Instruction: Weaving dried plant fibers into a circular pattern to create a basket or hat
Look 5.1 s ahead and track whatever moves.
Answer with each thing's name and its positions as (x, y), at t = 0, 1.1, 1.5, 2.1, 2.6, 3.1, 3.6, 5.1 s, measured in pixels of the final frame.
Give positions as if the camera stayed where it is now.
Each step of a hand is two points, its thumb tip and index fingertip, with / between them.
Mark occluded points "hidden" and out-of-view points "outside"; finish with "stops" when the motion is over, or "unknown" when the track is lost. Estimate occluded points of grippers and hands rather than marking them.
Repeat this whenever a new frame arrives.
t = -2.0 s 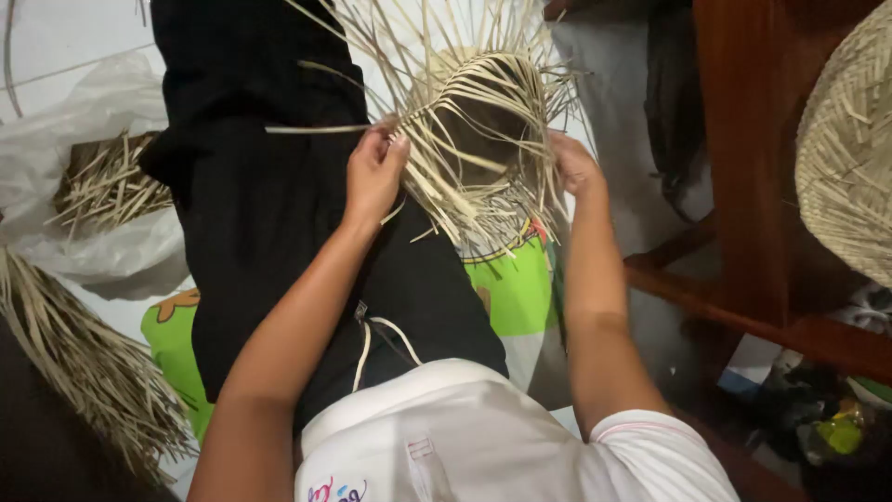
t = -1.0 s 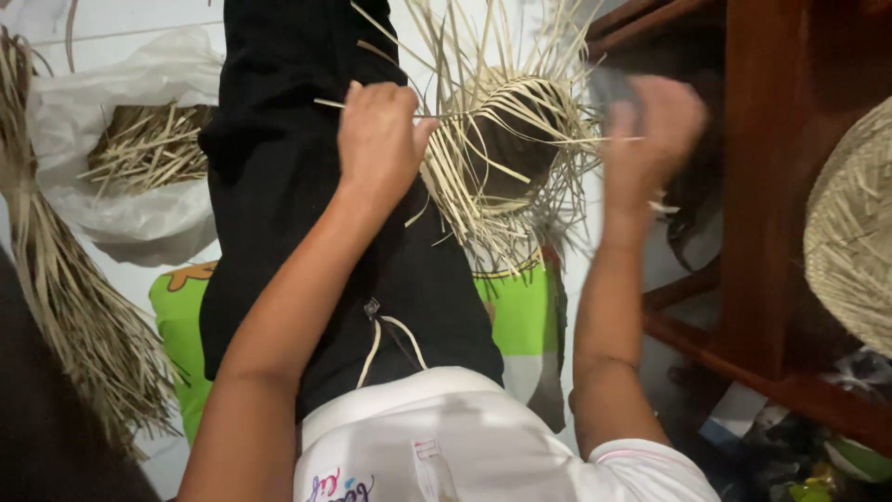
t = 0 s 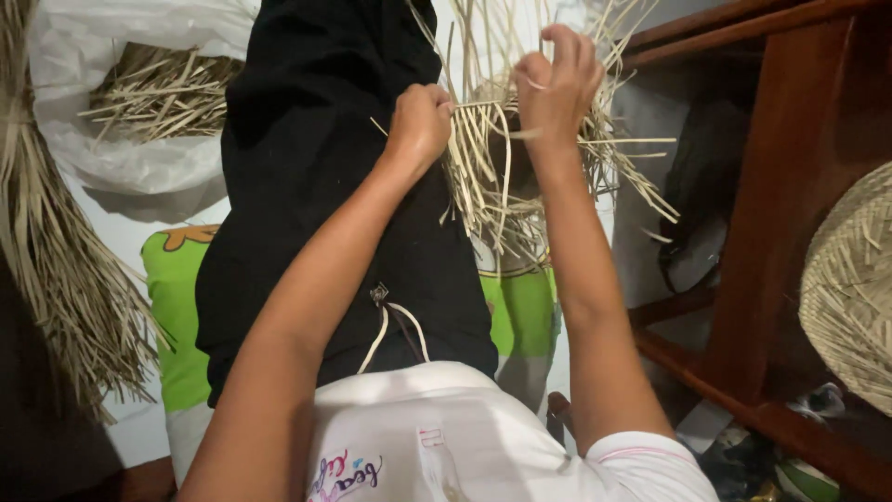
left hand: (449, 104)/(448, 115) (443, 106)/(450, 108) (442, 103)/(438, 107) (448, 108)/(461, 97) (452, 108)/(458, 108) (452, 100)/(453, 98) (456, 101)/(463, 99) (467, 103)/(471, 108)
right hand: (524, 67)/(533, 44) (461, 97)/(459, 111) (456, 94)/(459, 90) (456, 86)/(462, 87) (459, 61)/(464, 82) (467, 81)/(469, 93) (464, 89)/(468, 91) (481, 83)/(477, 83)

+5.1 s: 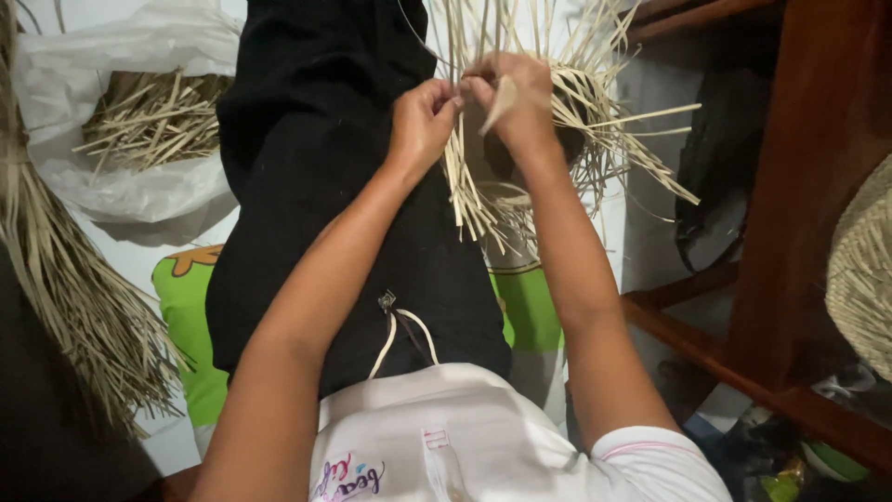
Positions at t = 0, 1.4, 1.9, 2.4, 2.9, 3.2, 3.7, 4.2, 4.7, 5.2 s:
left hand: (457, 100)/(462, 104) (474, 99)/(472, 97) (460, 108)/(456, 120) (476, 93)/(472, 91) (471, 96)/(470, 102) (475, 94)/(480, 90) (480, 91)/(484, 90) (489, 90)/(497, 98) (486, 89)/(479, 101) (490, 88)/(492, 93)
right hand: (469, 80)/(464, 81) (489, 70)/(497, 57) (498, 28)/(507, 20) (476, 92)/(489, 94) (478, 71)/(480, 72) (482, 102)/(492, 95) (490, 79)/(511, 70) (496, 93)/(511, 77) (505, 79)/(515, 89) (501, 105)/(508, 104)

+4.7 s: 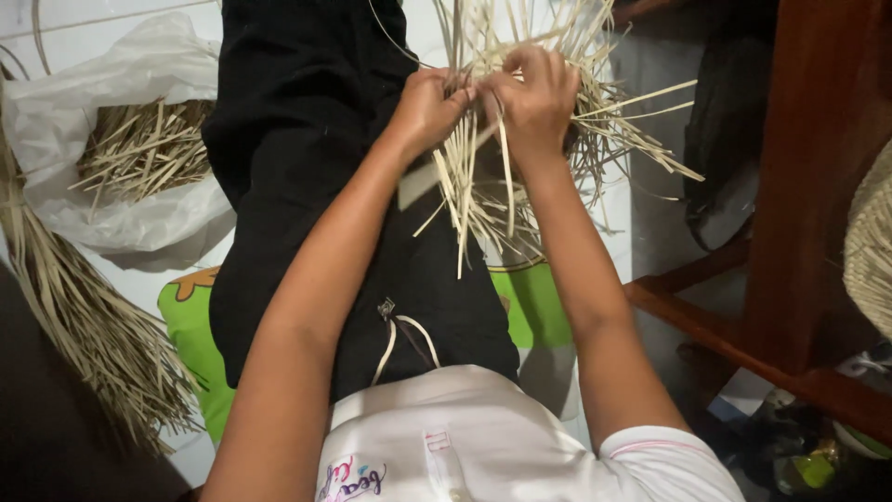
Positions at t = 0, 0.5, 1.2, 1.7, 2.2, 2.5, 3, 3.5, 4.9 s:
left hand: (470, 89)/(464, 102) (473, 88)/(476, 92) (480, 86)/(461, 103) (487, 82)/(461, 93) (489, 90)/(462, 95) (482, 89)/(469, 95) (484, 91)/(459, 98) (489, 86)/(470, 90) (460, 98)/(469, 96)
right hand: (486, 78)/(496, 88) (484, 105)/(491, 104) (505, 29)/(520, 27) (495, 64)/(510, 64) (512, 116)/(511, 113) (499, 87)/(511, 73) (507, 79)/(507, 78) (620, 16)/(616, 13) (467, 76)/(467, 89)

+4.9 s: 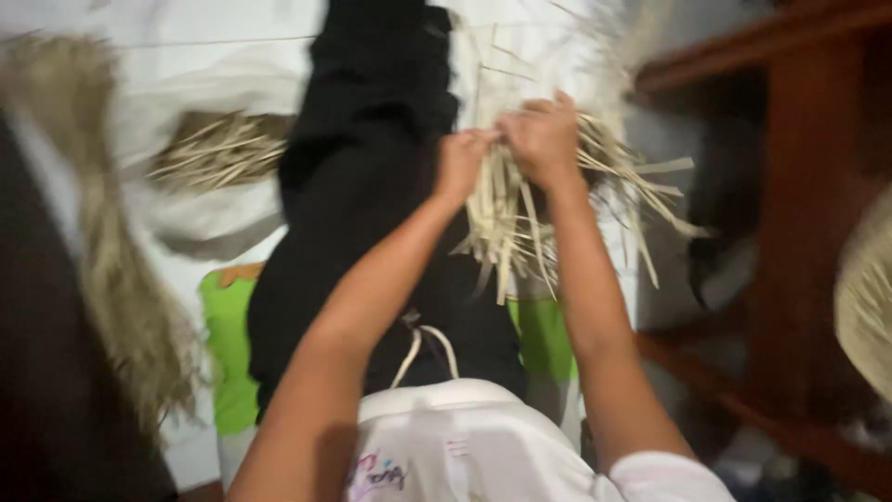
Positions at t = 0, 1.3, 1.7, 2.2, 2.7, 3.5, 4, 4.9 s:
tied bundle of long dried fibers: (106, 237) (274, 249) (310, 264) (308, 268) (303, 268) (74, 287) stops
single dried fiber strip: hidden hidden hidden hidden (445, 249) (637, 254) (641, 213) (556, 214)
left hand: (492, 139)/(500, 139) (290, 268)/(288, 216) (332, 263)/(339, 222) (334, 262)/(343, 227) (325, 262)/(332, 225) (439, 226)/(450, 197) (496, 197)/(493, 196) (440, 228)/(445, 227)
right hand: (505, 119)/(502, 130) (622, 198)/(618, 184) (580, 198)/(584, 185) (536, 197)/(537, 185) (478, 245)/(482, 244) (604, 233)/(598, 241) (610, 209)/(605, 203) (663, 199)/(663, 187)

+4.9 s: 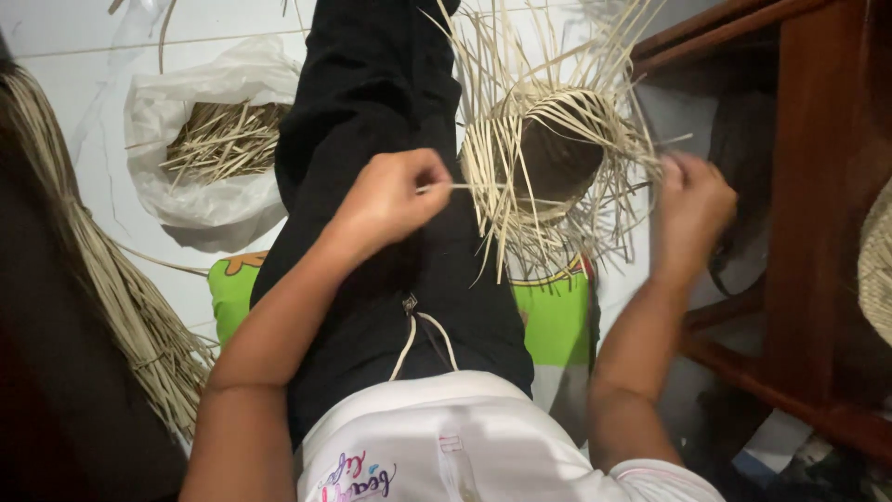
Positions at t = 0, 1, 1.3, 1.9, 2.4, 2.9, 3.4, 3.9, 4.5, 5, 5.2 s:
single dried fiber strip: (557, 181) (509, 154) (508, 146) (525, 166) (510, 149) (498, 141) (483, 133) (485, 130) (486, 124) (521, 112) (518, 118)
left hand: (439, 191)/(444, 192) (424, 144)/(424, 151) (402, 130)/(402, 133) (208, 162)/(212, 153) (299, 103)/(284, 87) (463, 158)/(461, 159) (455, 136)/(462, 124) (462, 130)/(470, 120) (475, 127)/(470, 132) (471, 119)/(470, 129) (474, 119)/(475, 122)
right hand: (670, 167)/(671, 154) (512, 169)/(510, 151) (512, 151)/(507, 148) (530, 166)/(520, 175) (507, 155)/(515, 157) (501, 142)/(504, 142) (488, 144)/(496, 147) (487, 145)/(494, 147) (492, 125)/(499, 132) (644, 92)/(651, 73) (525, 154)/(523, 122)

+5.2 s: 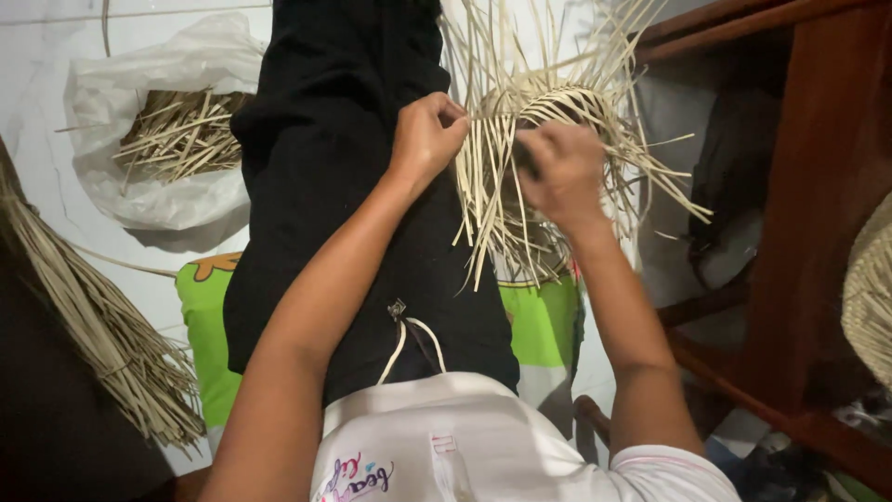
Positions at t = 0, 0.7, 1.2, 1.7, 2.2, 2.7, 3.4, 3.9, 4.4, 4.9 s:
left hand: (461, 118)/(463, 122) (457, 116)/(465, 115) (460, 116)/(464, 111) (467, 117)/(474, 114) (471, 115)/(475, 120) (478, 114)/(469, 122) (487, 113)/(488, 112) (496, 108)/(495, 114) (505, 98)/(467, 114) (506, 101)/(499, 110)
right hand: (515, 159)/(514, 129) (460, 135)/(465, 135) (470, 108)/(479, 105) (479, 95)/(482, 98) (485, 94)/(482, 108) (490, 92)/(494, 99) (497, 95)/(506, 90) (509, 104)/(502, 111) (500, 106)/(514, 123) (511, 94)/(513, 86)

